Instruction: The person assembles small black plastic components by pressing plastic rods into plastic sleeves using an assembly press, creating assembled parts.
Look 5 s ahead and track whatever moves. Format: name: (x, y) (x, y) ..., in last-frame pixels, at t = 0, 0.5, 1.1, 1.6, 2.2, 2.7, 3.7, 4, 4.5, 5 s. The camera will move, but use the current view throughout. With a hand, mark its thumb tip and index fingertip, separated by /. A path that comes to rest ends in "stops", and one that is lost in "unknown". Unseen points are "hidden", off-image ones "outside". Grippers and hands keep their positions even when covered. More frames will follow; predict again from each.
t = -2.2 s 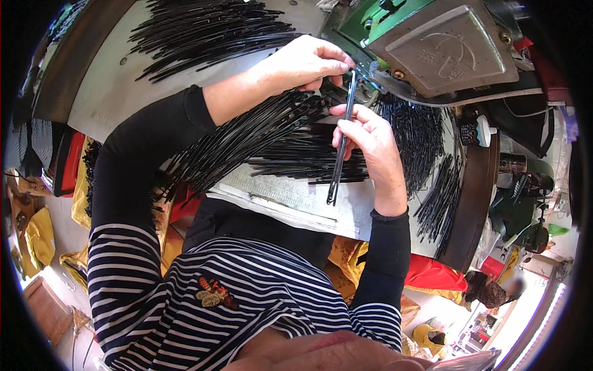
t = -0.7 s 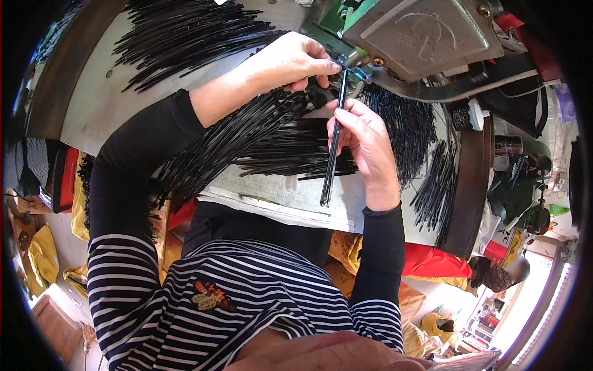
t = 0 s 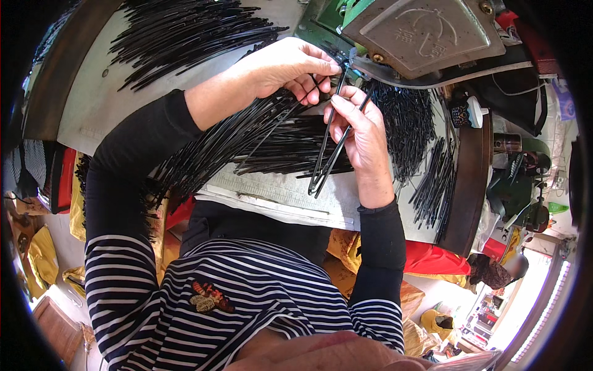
folding black rib assembly: (334, 148) (331, 147) (323, 141) (324, 142) (430, 183) hidden hidden hidden hidden hidden
long thin black rod: (281, 121) (283, 123) (286, 123) (285, 124) (427, 185) hidden hidden hidden hidden hidden
thin hooked wire: hidden hidden hidden hidden hidden hidden (365, 133) (357, 120) (359, 112) (351, 102)
left hand: (342, 70)/(334, 79) (344, 69)/(332, 83) (342, 70)/(328, 85) (343, 70)/(330, 83) (318, 110)/(314, 102) (320, 116)/(317, 109) (325, 114)/(320, 109) (329, 107)/(327, 105) (322, 105)/(317, 101) (322, 106)/(320, 101)
right hand: (338, 98)/(334, 96) (337, 94)/(332, 93) (334, 90)/(329, 90) (338, 87)/(330, 87) (435, 148)/(434, 142) (390, 138)/(393, 136) (367, 135)/(366, 122) (361, 131)/(357, 127) (361, 122)/(360, 120) (355, 108)/(350, 109)

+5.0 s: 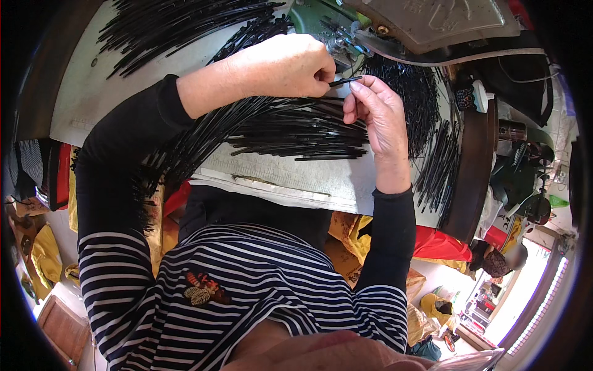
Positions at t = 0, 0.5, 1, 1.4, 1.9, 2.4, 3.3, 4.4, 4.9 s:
thin hooked wire: (353, 79) (352, 75) (352, 78) (349, 80) (348, 78) (349, 84) (348, 67) (346, 57) (347, 57)
short black channel rod: (335, 83) (339, 78) (340, 82) (330, 86) (325, 84) (299, 60) (301, 56) (304, 45) (306, 44)
left hand: (322, 82)/(320, 78) (326, 78)/(326, 78) (337, 84)/(332, 85) (333, 77)/(324, 78) (325, 80)/(312, 85) (318, 51)/(304, 62) (320, 46)/(309, 55) (319, 38)/(310, 46) (320, 38)/(310, 47)
right hand: (357, 84)/(351, 85) (356, 79)/(349, 82) (356, 81)/(352, 84) (354, 84)/(352, 88) (351, 84)/(349, 89) (349, 91)/(351, 91) (345, 78)/(345, 75) (348, 65)/(345, 65) (349, 66)/(345, 64)

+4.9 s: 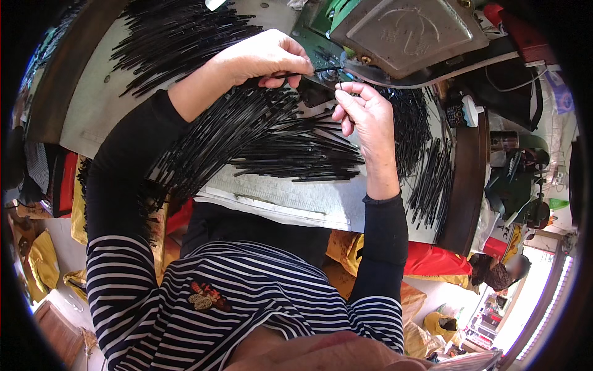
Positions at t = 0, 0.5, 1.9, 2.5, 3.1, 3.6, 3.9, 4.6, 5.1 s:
thin hooked wire: (339, 84) (356, 81) hidden (342, 96) (329, 91) stops
short black channel rod: (301, 73) (313, 86) (353, 106) (344, 139) stops
long black channel rod: hidden hidden (216, 52) (240, 56) (271, 78) (273, 77) (275, 77) (277, 79) (264, 90)
left hand: (313, 68)/(305, 76) (318, 79)/(311, 87) (260, 42)/(255, 36) (269, 48)/(265, 43) (317, 77)/(310, 65) (320, 76)/(314, 65) (320, 77)/(314, 65) (320, 77)/(314, 65) (326, 75)/(319, 81)
right hand: (340, 93)/(338, 91) (370, 88)/(363, 81) (384, 90)/(374, 83) (342, 99)/(329, 97) (327, 101)/(316, 94) (329, 99)/(319, 93) (329, 99)/(319, 94) (333, 97)/(319, 91) (330, 101)/(315, 99)

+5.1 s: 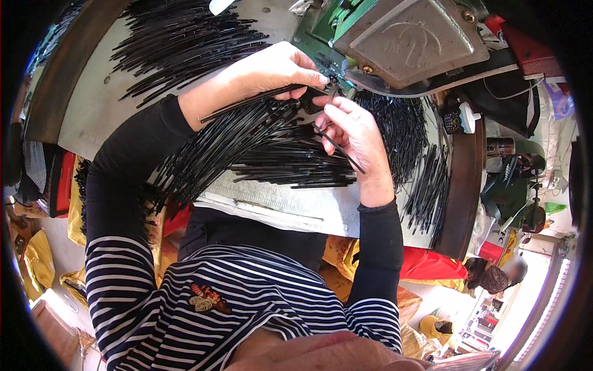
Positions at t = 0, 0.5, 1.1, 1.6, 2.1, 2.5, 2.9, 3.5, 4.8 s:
short black channel rod: (340, 149) (346, 132) (359, 90) (359, 89) (364, 107) (348, 133) (332, 167) (319, 173) (330, 167)
long black channel rod: (264, 96) (298, 105) (332, 73) (334, 75) (347, 96) (340, 115) (332, 141) (321, 146) (333, 141)
left hand: (326, 81)/(318, 87) (321, 104)/(306, 109) (320, 68)/(308, 76) (323, 69)/(314, 78) (321, 80)/(310, 83) (290, 103)/(278, 95) (293, 90)/(284, 86) (323, 71)/(325, 76) (330, 75)/(335, 73)
right hand: (329, 107)/(314, 105) (333, 111)/(326, 107) (376, 94)/(363, 88) (378, 93)/(365, 87) (375, 94)/(372, 89) (339, 119)/(338, 107) (329, 124)/(322, 114) (320, 125)/(314, 108) (336, 112)/(326, 100)

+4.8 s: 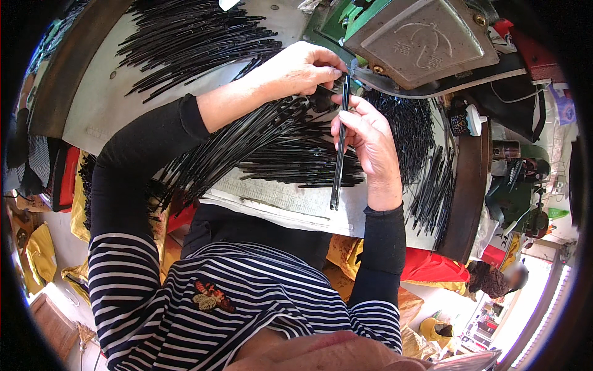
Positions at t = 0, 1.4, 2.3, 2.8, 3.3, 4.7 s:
short black channel rod: (338, 167) (338, 163) (338, 164) (393, 190) hidden hidden
long black channel rod: (341, 141) (330, 140) (329, 139) (395, 177) hidden hidden
long thin black rod: hidden (283, 134) (285, 130) (390, 190) hidden hidden
left hand: (340, 75)/(345, 73) (345, 80)/(332, 95) (345, 77)/(331, 92) (333, 110)/(323, 105) (326, 126)/(320, 120) (320, 124)/(319, 118)
right hand: (345, 112)/(336, 100) (343, 101)/(339, 101) (344, 94)/(336, 96) (397, 135)/(388, 136) (402, 145)/(407, 138) (363, 117)/(357, 117)

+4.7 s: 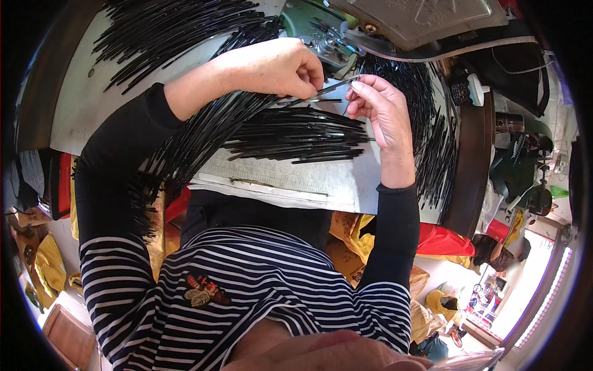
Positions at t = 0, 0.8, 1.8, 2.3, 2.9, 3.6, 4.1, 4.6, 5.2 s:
thin hooked wire: (351, 96) (338, 71) (337, 60) (336, 58) (336, 57) (361, 56) (346, 58) (329, 62) hidden
short black channel rod: (321, 92) (299, 61) (296, 49) (299, 47) (310, 51) (322, 56) (347, 75) (334, 123) hidden
long black channel rod: hidden hidden hidden hidden hidden hidden (220, 29) (251, 42) (265, 50)
left hand: (310, 94)/(309, 88) (322, 53)/(316, 65) (321, 42)/(315, 52) (317, 45)/(314, 51) unknown
right hand: (357, 84)/(351, 85) (338, 76)/(334, 78) (339, 65)/(335, 69) (339, 66)/(334, 69) (339, 64)/(333, 67) (369, 62)/(363, 55) (383, 61)/(374, 55) (324, 76)/(313, 68) unknown

